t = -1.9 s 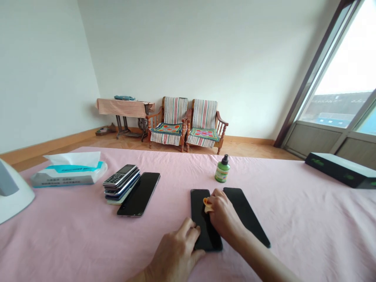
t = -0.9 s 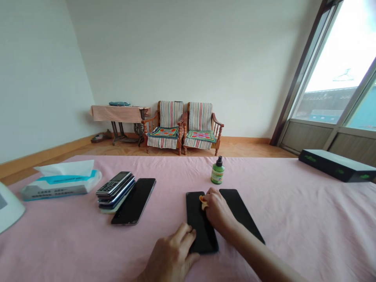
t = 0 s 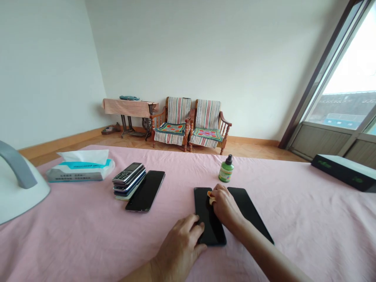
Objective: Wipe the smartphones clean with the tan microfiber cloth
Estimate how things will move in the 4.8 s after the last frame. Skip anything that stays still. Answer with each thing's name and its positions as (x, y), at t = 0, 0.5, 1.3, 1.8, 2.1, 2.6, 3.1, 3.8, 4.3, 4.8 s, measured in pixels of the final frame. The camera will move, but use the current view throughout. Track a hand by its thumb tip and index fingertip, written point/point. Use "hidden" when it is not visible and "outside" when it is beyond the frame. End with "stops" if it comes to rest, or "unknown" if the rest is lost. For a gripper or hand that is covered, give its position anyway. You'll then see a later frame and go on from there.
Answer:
tan microfiber cloth: (211, 197) (208, 194) (199, 192) (198, 204) (196, 194) (201, 213) (201, 211) (207, 219) (211, 195) (203, 190)
left hand: (200, 249)/(208, 227) (199, 248)/(207, 227) (201, 250)/(208, 227) (201, 250)/(208, 226) (202, 248)/(209, 227) (200, 249)/(196, 221) (202, 247)/(197, 226) (202, 245)/(197, 223) (202, 245)/(207, 224) (201, 246)/(207, 223)
right hand: (216, 199)/(210, 202) (212, 196)/(206, 201) (203, 194)/(197, 199) (202, 201)/(195, 209) (201, 195)/(194, 201) (206, 215)/(196, 221) (207, 212)/(200, 219) (211, 221)/(204, 230) (217, 199)/(209, 201) (207, 191)/(200, 195)

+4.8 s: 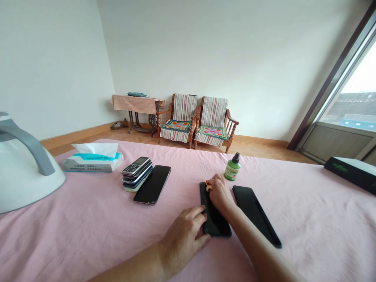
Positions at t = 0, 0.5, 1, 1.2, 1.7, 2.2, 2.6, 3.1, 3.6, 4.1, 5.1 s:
tan microfiber cloth: (209, 186) (201, 189) (203, 185) (202, 190) (206, 190) (207, 187) (209, 190) (210, 192) (212, 190) (214, 189) (224, 232)
right hand: (212, 188)/(205, 191) (206, 188)/(200, 192) (205, 186)/(200, 192) (204, 188)/(201, 195) (208, 190)/(205, 198) (209, 188)/(205, 194) (211, 189)/(207, 196) (212, 188)/(209, 196) (215, 188)/(212, 195) (217, 187)/(214, 195) (227, 231)/(220, 240)

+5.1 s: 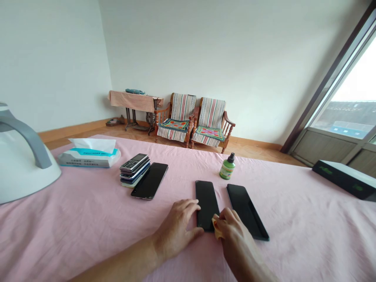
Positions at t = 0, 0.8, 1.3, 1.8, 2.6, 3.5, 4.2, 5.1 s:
tan microfiber cloth: (217, 226) (208, 206) (209, 212) (209, 203) (206, 214) (204, 212) (208, 218) (205, 229)
right hand: (219, 225)/(213, 234) (214, 207)/(205, 212) (216, 212)/(205, 215) (215, 205)/(205, 208) (204, 221)/(201, 215) (215, 218)/(204, 222) (215, 220)/(207, 224) (214, 229)/(202, 237)

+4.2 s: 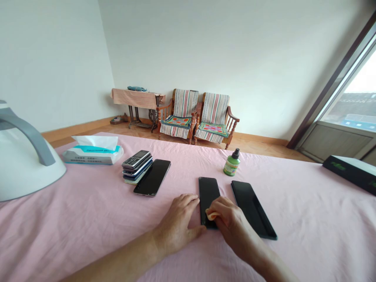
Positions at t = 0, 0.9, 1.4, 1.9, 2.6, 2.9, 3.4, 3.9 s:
tan microfiber cloth: (212, 215) (209, 227) (230, 227) (225, 234) (226, 211) (233, 211) (237, 196) (225, 197)
left hand: (204, 230)/(203, 202) (203, 230)/(206, 202) (208, 227)/(213, 206) (202, 219)/(212, 205) (211, 235)/(215, 211) (214, 241)/(215, 206) (196, 228)/(210, 211) (197, 231)/(212, 217)
right hand: (220, 217)/(211, 222) (218, 227)/(206, 235) (239, 231)/(226, 236) (237, 236)/(222, 244) (228, 214)/(219, 215) (221, 203)/(218, 202) (232, 188)/(226, 184) (225, 197)/(215, 189)

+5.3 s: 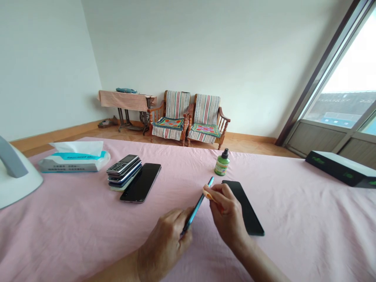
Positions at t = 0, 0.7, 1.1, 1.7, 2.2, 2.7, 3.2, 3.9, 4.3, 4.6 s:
blue smartphone with black screen: (198, 205) (197, 201) (197, 202) (191, 205) (198, 212) (199, 213) (189, 184) (198, 191) stops
tan microfiber cloth: (209, 196) (189, 218) (206, 194) (212, 191) (207, 196) (203, 199) (220, 189) (210, 197) (214, 195) (210, 198)
left hand: (187, 226)/(200, 219) (193, 223)/(195, 229) (187, 220)/(192, 226) (188, 210)/(187, 200) (198, 229)/(189, 202) (199, 203)/(195, 208) (183, 192)/(182, 195) (191, 201)/(194, 199) stops
right hand: (212, 197)/(202, 189) (197, 226)/(181, 216) (210, 198)/(200, 190) (213, 191)/(209, 197) (211, 199)/(205, 205) (208, 203)/(200, 207) (221, 192)/(214, 184) (220, 200)/(209, 183) (220, 200)/(210, 183) (219, 204)/(209, 187)

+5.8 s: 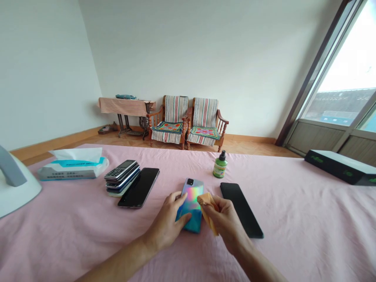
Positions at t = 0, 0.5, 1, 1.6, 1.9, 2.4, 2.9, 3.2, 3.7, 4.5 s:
blue smartphone with black screen: (190, 204) (190, 205) (190, 203) (185, 200) (185, 197) (184, 193) (182, 193) stops
tan microfiber cloth: (207, 211) (207, 211) (211, 207) (203, 212) (202, 213) (195, 177) (187, 191) (188, 178) (187, 174) (186, 182)
left hand: (192, 214)/(192, 194) (191, 236)/(195, 210) (190, 228)/(196, 208) (182, 218)/(192, 205) (185, 217)/(191, 208) (184, 222)/(192, 213) (177, 218)/(186, 214) stops
right hand: (200, 199)/(205, 213) (200, 199)/(204, 213) (205, 196)/(207, 207) (196, 202)/(202, 215) (194, 204)/(201, 217) (195, 181)/(196, 190) (190, 193)/(179, 193) (191, 180)/(182, 181) (190, 177)/(183, 180) (190, 184)/(180, 183)

